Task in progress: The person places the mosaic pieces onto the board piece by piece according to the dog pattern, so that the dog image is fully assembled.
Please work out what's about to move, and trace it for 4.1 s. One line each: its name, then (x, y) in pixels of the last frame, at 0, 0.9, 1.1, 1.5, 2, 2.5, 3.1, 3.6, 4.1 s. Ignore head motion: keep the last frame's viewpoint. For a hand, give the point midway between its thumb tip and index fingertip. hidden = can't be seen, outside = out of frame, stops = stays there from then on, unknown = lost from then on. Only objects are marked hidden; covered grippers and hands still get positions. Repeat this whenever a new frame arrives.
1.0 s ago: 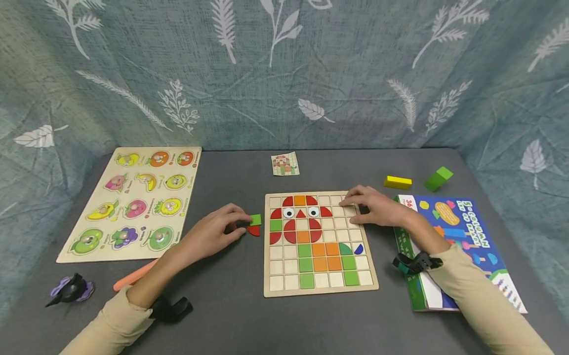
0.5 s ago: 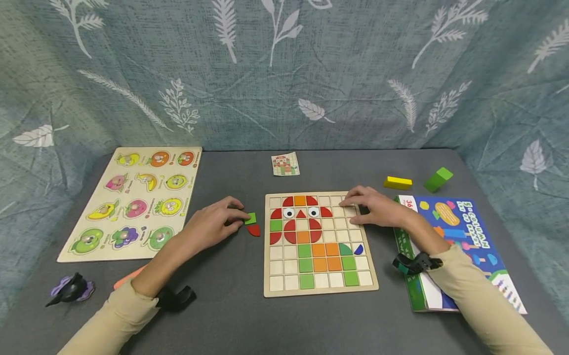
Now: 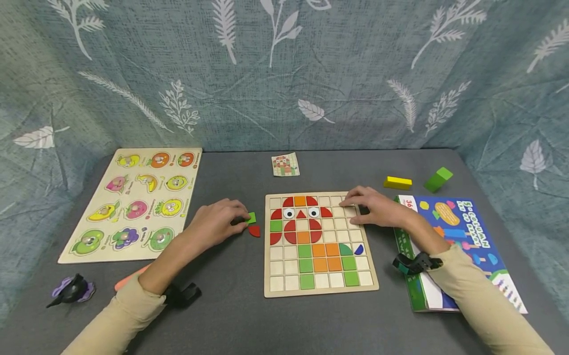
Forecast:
green square mosaic tile: (251, 218) (332, 223) stops
red quarter-circle mosaic tile: (254, 231) (254, 231) (254, 231) (254, 231) (254, 231) (254, 231) (257, 234) (264, 228) (327, 236)
left hand: (240, 222) (315, 227) (318, 227) (314, 228) (294, 227) (244, 228) (249, 235) (259, 231) (316, 238)

